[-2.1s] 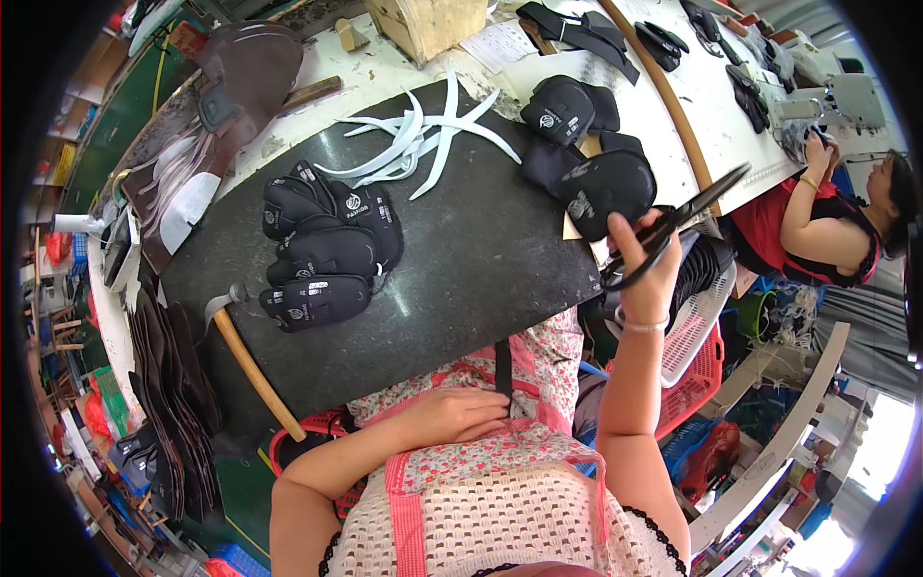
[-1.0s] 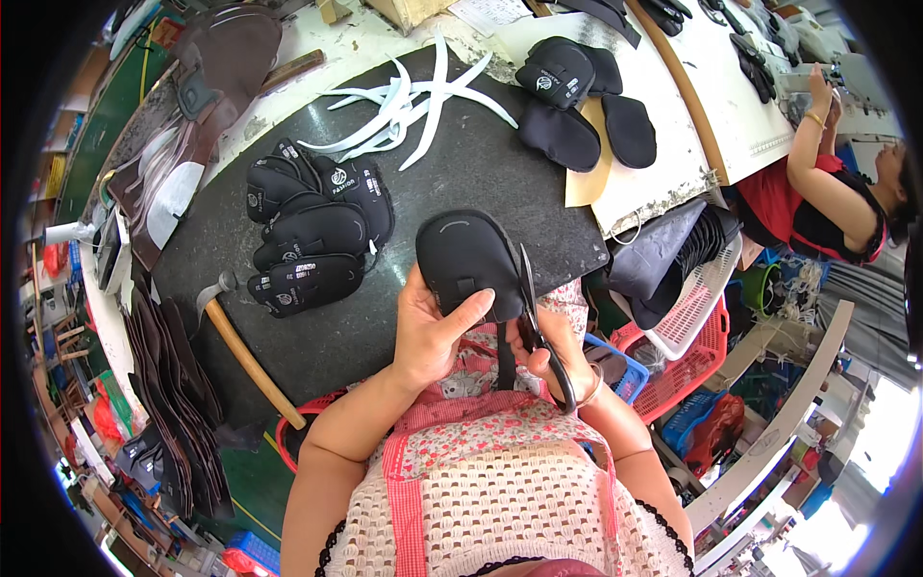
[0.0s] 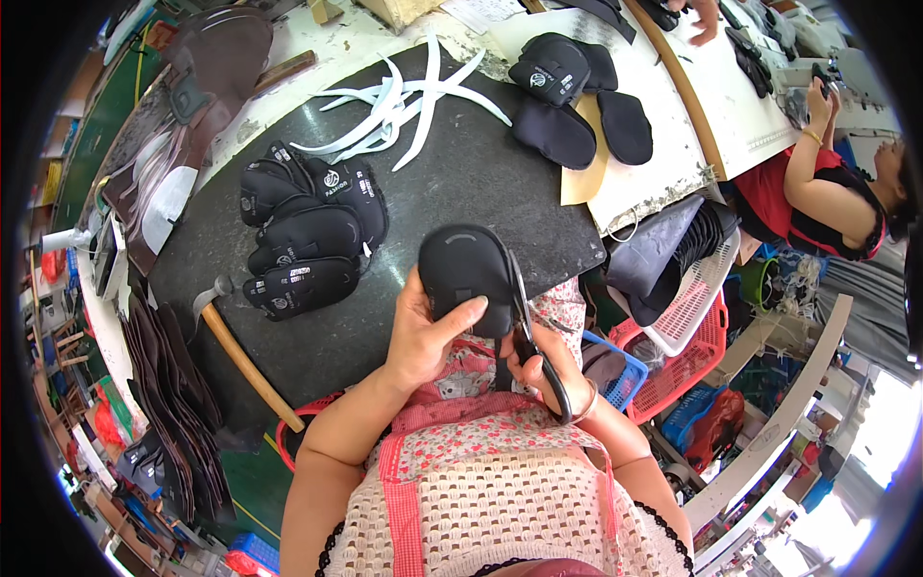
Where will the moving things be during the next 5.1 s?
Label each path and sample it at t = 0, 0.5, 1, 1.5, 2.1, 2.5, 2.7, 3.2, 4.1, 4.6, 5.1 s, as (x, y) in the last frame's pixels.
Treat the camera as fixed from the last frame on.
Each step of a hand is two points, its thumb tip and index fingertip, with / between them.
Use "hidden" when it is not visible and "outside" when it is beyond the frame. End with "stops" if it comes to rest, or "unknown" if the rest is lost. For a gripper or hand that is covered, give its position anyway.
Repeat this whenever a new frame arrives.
large black scissors: (528, 340) (524, 352) (535, 353) (543, 360) (554, 371) (564, 370) (568, 380) (568, 382) (559, 377) (561, 386) (562, 360)
black padded shoe tongue: (466, 277) (463, 289) (477, 305) (490, 326) (498, 321) (485, 346) (483, 344) (478, 341) (484, 348) (491, 357) (493, 367)
left hand: (476, 303)/(458, 253) (475, 316)/(471, 277) (488, 331)/(487, 290) (500, 346)/(496, 295) (484, 327)/(489, 308) (479, 352)/(484, 335) (477, 352)/(484, 330) (474, 346)/(481, 319) (486, 353)/(488, 343) (494, 364)/(493, 355) (501, 367)/(501, 352)
right hand: (529, 362)/(508, 355) (533, 369)/(495, 361) (537, 376)/(520, 376) (536, 381)/(532, 381) (551, 393)/(540, 398) (582, 393)/(554, 399) (590, 397)/(546, 390) (573, 406)/(568, 400) (552, 403)/(555, 390) (544, 406)/(562, 399) (551, 389)/(587, 357)

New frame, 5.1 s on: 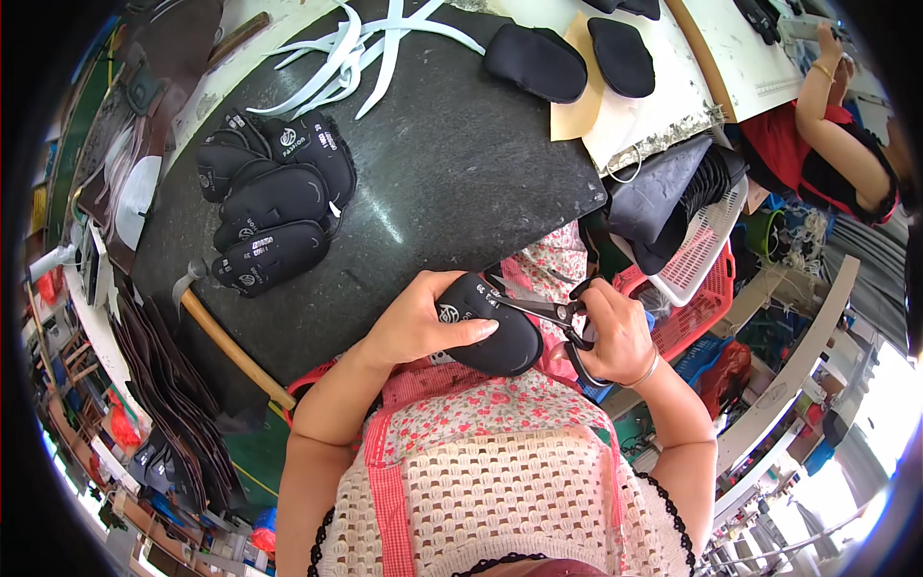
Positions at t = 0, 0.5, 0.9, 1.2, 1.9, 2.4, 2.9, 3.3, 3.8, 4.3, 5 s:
large black scissors: (562, 316) (575, 253) (598, 40) (650, 90) (594, 196) (558, 288) (561, 309) (560, 309) (608, 288) (569, 307) (571, 327)
black padded shoe tongue: (487, 326) (358, 292) (328, 311) (307, 324) stops
black padded shoe tongue: (537, 62) (537, 62) (536, 64) (532, 90) (427, 217) (457, 225) (486, 257) (498, 283) (531, 343) (482, 293) (482, 296)
left hand: (492, 329)/(492, 311) (342, 294)/(303, 256) (420, 320)/(393, 297) (626, 530)/(615, 516) (466, 244)/(468, 222) (478, 254)/(479, 226) (502, 281)/(510, 251) (511, 304)/(522, 278) (517, 361)/(534, 326) (482, 289)/(482, 266) (490, 302)/(485, 287)
right hand: (550, 349)/(589, 312) (557, 260)/(595, 250) (557, 78)/(605, 58) (583, 91)/(608, 85) (556, 252)/(547, 241) (565, 334)/(539, 295) (550, 332)/(539, 308) (547, 337)/(547, 315) (567, 324)/(568, 305) (580, 340)/(555, 329) (559, 367)/(580, 341)

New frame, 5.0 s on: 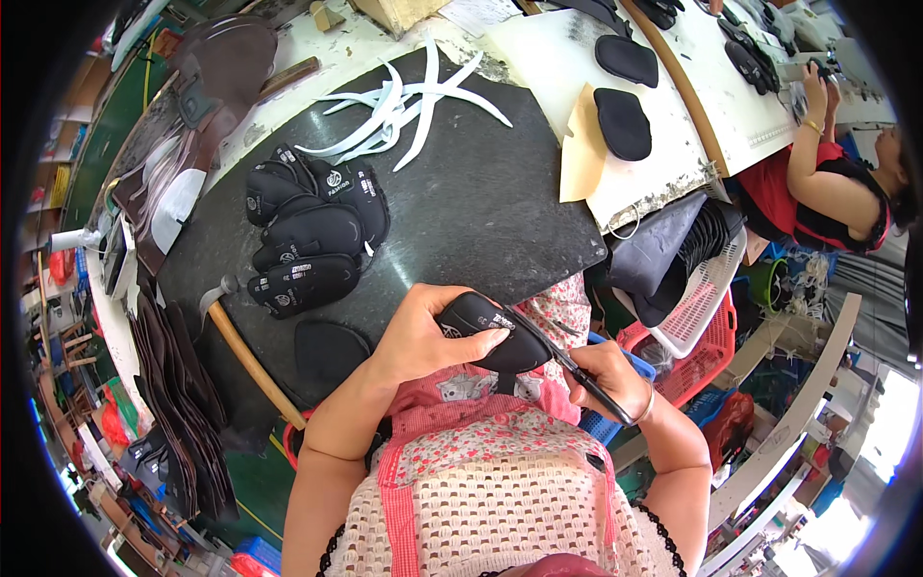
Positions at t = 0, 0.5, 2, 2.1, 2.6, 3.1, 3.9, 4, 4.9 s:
large black scissors: (571, 366) (566, 343) (586, 269) (585, 261) (559, 328) (553, 336) (561, 343) (578, 337) (579, 348)
black padded shoe tongue: (493, 332) (415, 363) (308, 277) stops
black padded shoe tongue: (623, 124) (623, 124) (517, 272) (502, 266) (483, 268) (480, 276) (498, 307) (497, 315) (491, 308)
left hand: (499, 338)/(496, 326) (417, 373)/(408, 350) (519, 284)/(522, 249) (518, 288)/(514, 247) (502, 294)/(489, 252) (501, 299)/(495, 261) (513, 328)/(511, 283) (508, 343)/(508, 296) (497, 316)/(491, 294)
right hand: (559, 401)/(580, 381) (551, 358)/(572, 363) (551, 250)/(569, 239) (542, 267)/(559, 247) (565, 358)/(533, 332) (550, 357)/(541, 339) (553, 371)/(556, 365) (563, 356)/(568, 364) (593, 371)/(551, 360)

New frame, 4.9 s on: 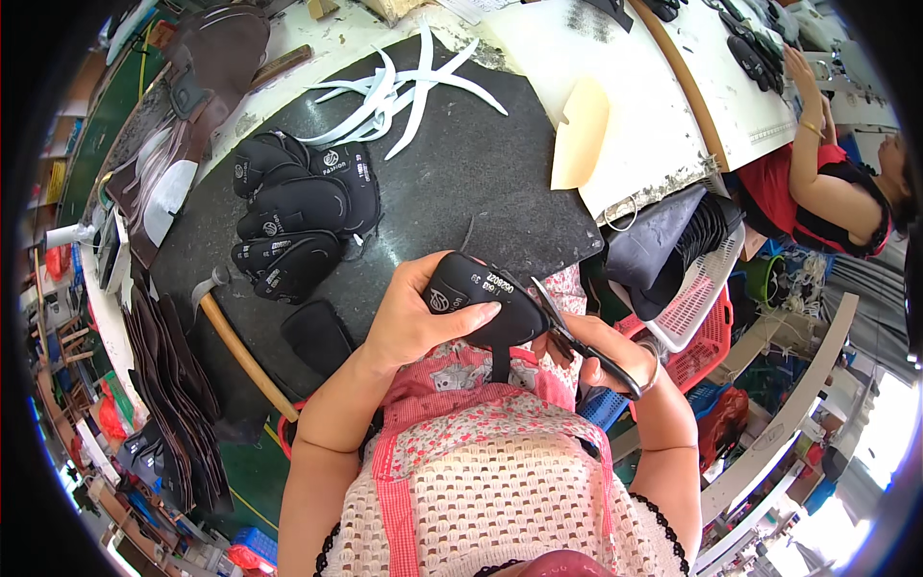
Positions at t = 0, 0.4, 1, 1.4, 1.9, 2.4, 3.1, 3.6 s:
large black scissors: (574, 342) (572, 339) (569, 333) (566, 341) (511, 341) (572, 292) (610, 125) (610, 125)
black padded shoe tongue: (485, 300) (484, 292) (493, 305) (484, 308) (384, 346) (344, 379) (338, 311) (389, 309)
left hand: (491, 308)/(485, 285) (487, 296)/(478, 273) (499, 317)/(496, 294) (494, 320)/(491, 297) (434, 340)/(427, 311) (381, 368)/(360, 356) (329, 302)/(281, 288) (553, 350)/(568, 334)
right hand: (588, 366)/(545, 353) (579, 365)/(548, 341) (563, 368)/(560, 340) (553, 375)/(574, 352) (503, 368)/(533, 336) (551, 279)/(582, 274) (638, 182)/(662, 179) (672, 309)/(679, 310)

